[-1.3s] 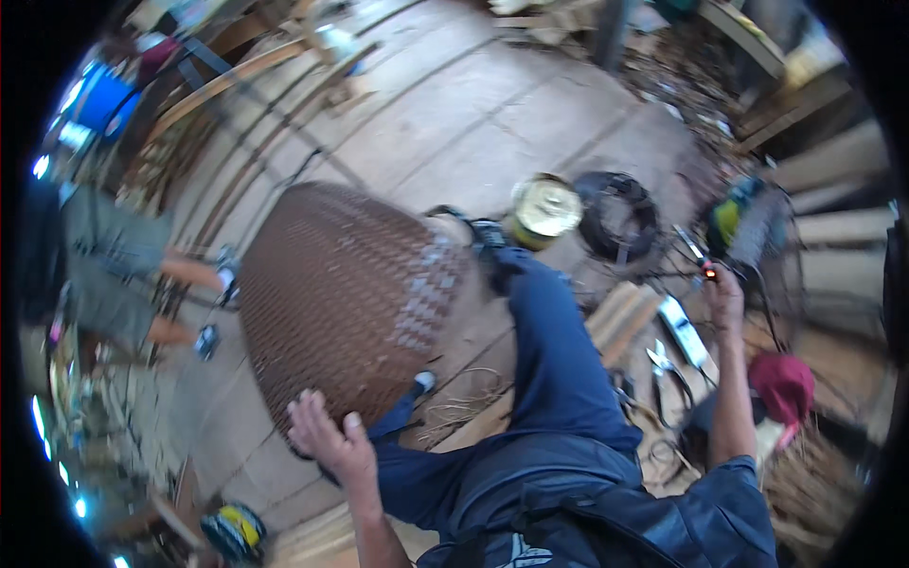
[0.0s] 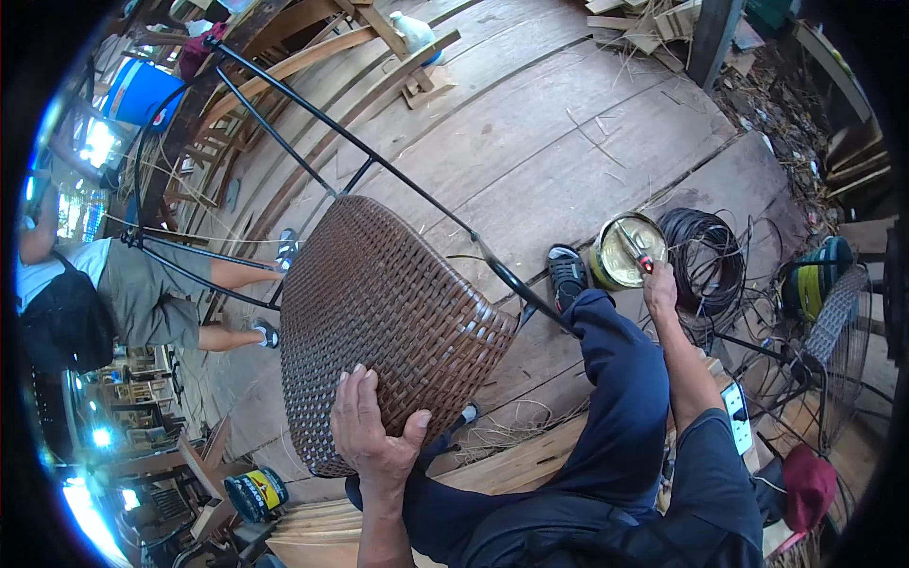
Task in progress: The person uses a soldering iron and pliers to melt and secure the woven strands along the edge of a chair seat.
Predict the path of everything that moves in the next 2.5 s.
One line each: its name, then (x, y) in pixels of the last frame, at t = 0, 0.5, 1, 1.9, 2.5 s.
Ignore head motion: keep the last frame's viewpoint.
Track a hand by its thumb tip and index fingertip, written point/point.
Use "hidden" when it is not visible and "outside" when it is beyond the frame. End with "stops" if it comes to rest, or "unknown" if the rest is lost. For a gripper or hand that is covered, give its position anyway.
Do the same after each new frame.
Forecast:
woven brown chair with black metal frame: (381, 319) (353, 334) (381, 323) (428, 243) (470, 188)
red-handled soldering iron: (638, 253) (653, 288) stops
left hand: (433, 408)/(372, 373) (404, 413)/(377, 385) (336, 465)/(344, 440) (321, 393)/(332, 390) (293, 246)/(310, 282)
right hand: (651, 273)/(653, 268) (590, 275)/(572, 269) (566, 266)/(551, 279) (648, 254)/(631, 240) (660, 263)/(630, 256)

